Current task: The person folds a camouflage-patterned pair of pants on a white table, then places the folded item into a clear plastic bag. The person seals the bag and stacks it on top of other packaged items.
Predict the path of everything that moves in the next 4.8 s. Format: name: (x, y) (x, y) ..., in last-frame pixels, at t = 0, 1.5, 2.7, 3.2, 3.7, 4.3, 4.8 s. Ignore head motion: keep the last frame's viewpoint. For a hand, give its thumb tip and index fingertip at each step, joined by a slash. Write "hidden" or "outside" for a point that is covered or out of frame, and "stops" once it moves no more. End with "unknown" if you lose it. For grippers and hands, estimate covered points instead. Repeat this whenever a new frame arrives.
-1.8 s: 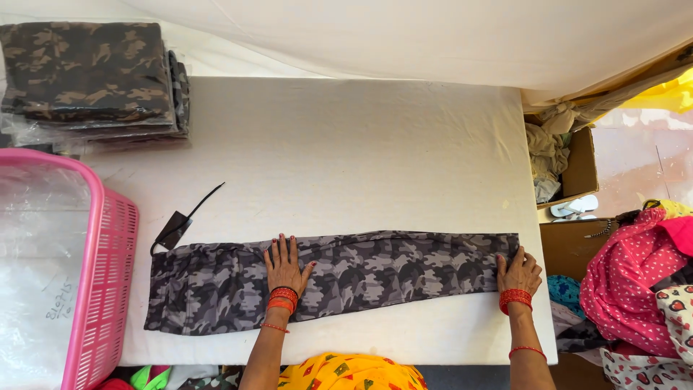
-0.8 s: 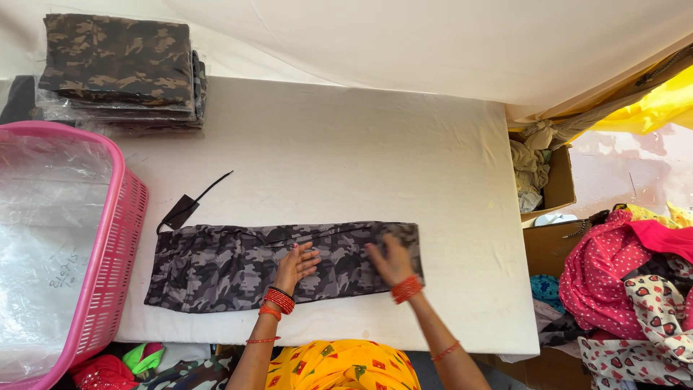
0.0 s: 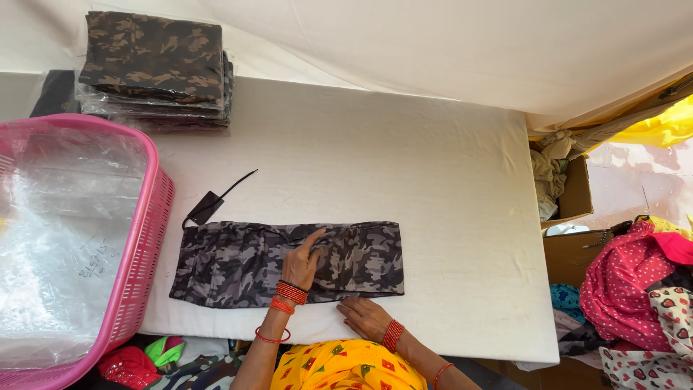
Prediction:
grey camouflage pants: (288, 263) (349, 267) (366, 274) (323, 272) (327, 265) stops
left hand: (319, 249)/(321, 229) (345, 286)/(341, 253) (385, 261)/(374, 240) (367, 297)/(369, 286) (365, 331)/(367, 335) (328, 256)/(327, 231) (286, 254)/(279, 233)
right hand: (345, 320)/(340, 307) (454, 254)/(458, 257) (470, 257)/(467, 257) (300, 253)/(304, 248) (281, 250)/(285, 239) (337, 252)/(347, 227) (368, 264)/(390, 250)

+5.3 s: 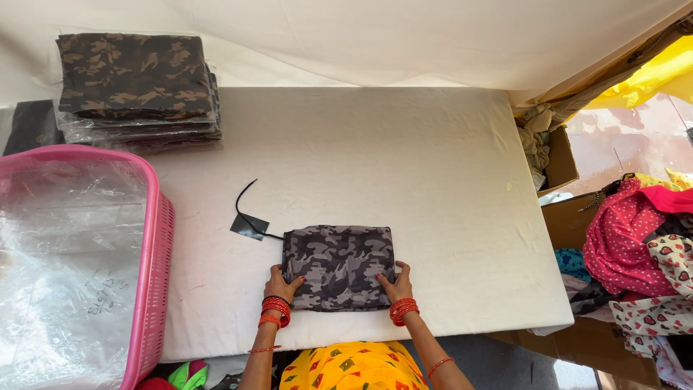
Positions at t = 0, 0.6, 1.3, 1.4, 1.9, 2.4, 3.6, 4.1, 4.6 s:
grey camouflage pants: (338, 268) (383, 243) (388, 238) stops
left hand: (304, 278)/(277, 264) (345, 282)/(341, 283) (287, 251)/(298, 239) (285, 252)/(296, 239) (299, 280)/(303, 254) (318, 296)/(303, 276) (354, 254)/(356, 242) (261, 234)/(255, 216) (140, 298)/(102, 276)
right hand: (378, 273)/(400, 260) (406, 224)/(409, 209) (357, 302)/(351, 277) (360, 299)/(352, 273) (362, 297)/(353, 276) (365, 294)/(357, 276) (375, 254)/(386, 235) (349, 286)/(346, 252) (349, 285)/(346, 256)

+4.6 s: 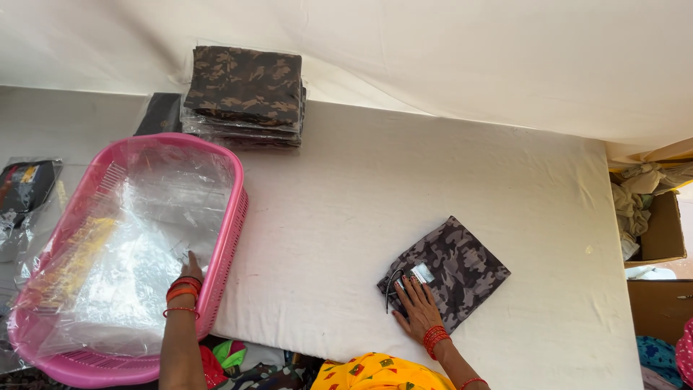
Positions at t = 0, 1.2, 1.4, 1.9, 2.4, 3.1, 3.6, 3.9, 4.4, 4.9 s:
clear plastic bag: hidden hidden hidden (155, 227) (287, 170) (143, 219) (138, 239) hidden hidden hidden
left hand: (211, 273)/(189, 247) (213, 248)/(205, 208) (212, 244)/(208, 218) (221, 239)/(203, 227) (300, 237)/(307, 231) (188, 230)/(190, 233) (217, 262)/(188, 243) (224, 251)/(204, 224) (215, 239)/(212, 238) (236, 156)/(207, 147)

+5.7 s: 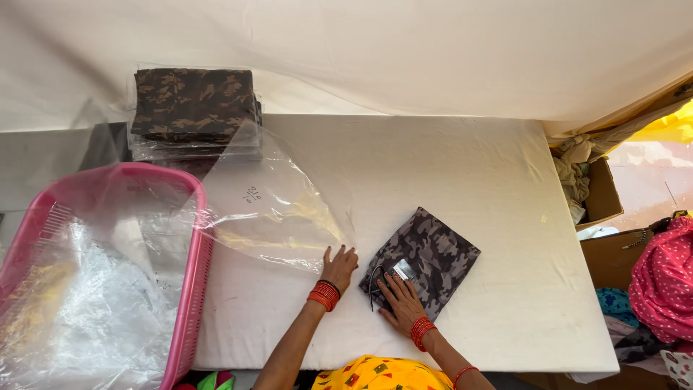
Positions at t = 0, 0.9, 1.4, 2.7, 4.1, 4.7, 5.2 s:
grey camouflage pants: (421, 264) (420, 271) (425, 275) (435, 272) (446, 289) stops
clear plastic bag with printed marking: (273, 204) (303, 235) (303, 235) (301, 231) (309, 213) (294, 208) (305, 220)
left hand: (350, 264)/(354, 260) (381, 282)/(370, 263) (401, 310)/(383, 302) (367, 279)/(359, 265) (327, 244)/(329, 243) (314, 226)/(316, 229) (371, 262)/(371, 264)
right hand: (378, 309)/(379, 280) (422, 300)/(439, 303) (441, 292)/(449, 273) (440, 311)/(443, 295) (465, 328)/(467, 314) stops

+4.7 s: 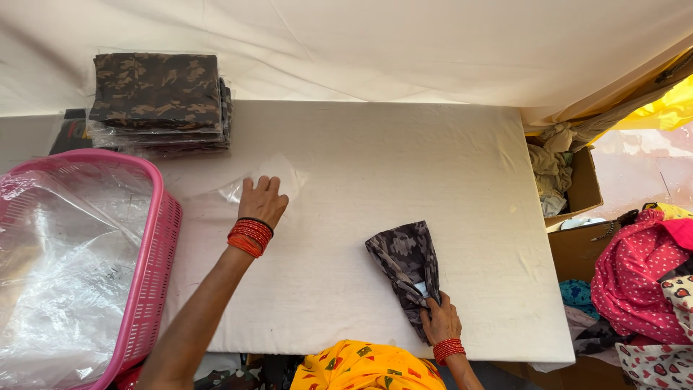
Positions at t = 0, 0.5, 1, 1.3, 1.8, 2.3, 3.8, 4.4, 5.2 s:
grey camouflage pants: (409, 273) (408, 272) (411, 271) (410, 271) (408, 286) (366, 295) (367, 273) (348, 260) (358, 273)
clear plastic bag with printed marking: (254, 190) (267, 201) (298, 231) (271, 230) (281, 238) (285, 226) (320, 227) (306, 238) (322, 247)
left hand: (270, 207)/(272, 210) (331, 245)/(331, 246) (344, 264)/(370, 260) (330, 256)/(328, 229) (335, 241)/(341, 237) (348, 242)/(351, 234) (343, 280)/(356, 249) (342, 267)/(344, 246) (365, 298)/(370, 278)
right hand: (423, 311)/(429, 300) (422, 310)/(426, 298) (425, 311)/(429, 299) (425, 310)/(429, 298) (425, 323)/(426, 311) (406, 328)/(398, 321) (400, 300)/(397, 285) (384, 283)/(378, 274) (394, 299)/(389, 286)

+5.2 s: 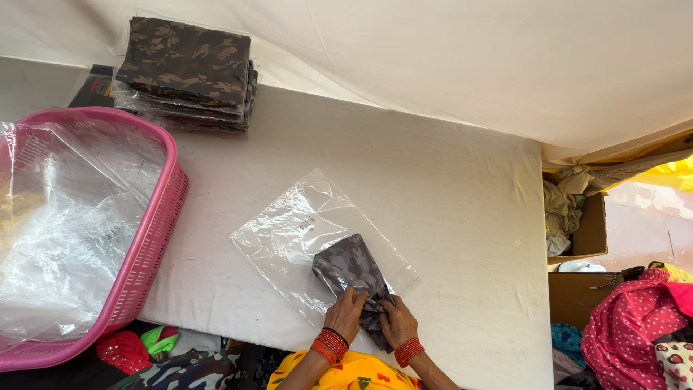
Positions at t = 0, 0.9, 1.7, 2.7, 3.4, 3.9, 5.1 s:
grey camouflage pants: (353, 282) (310, 253) (324, 254) (312, 240) (328, 238) (342, 246) (330, 255)
clear plastic bag with printed marking: (322, 249) (317, 254) (321, 250) (327, 260) (332, 256) (343, 266) (327, 257)
left hand: (355, 309)/(364, 290) (354, 305)/(362, 283) (351, 309)/(363, 290) (295, 304)/(283, 303) (292, 307)/(291, 298) (297, 302)/(288, 281) (265, 286)/(264, 280)
right hand: (384, 315)/(381, 301) (337, 265)/(337, 252) (368, 282)/(380, 273) (433, 269)/(436, 265) (395, 276)/(395, 281) (394, 298)/(405, 282) (369, 328)/(366, 324)

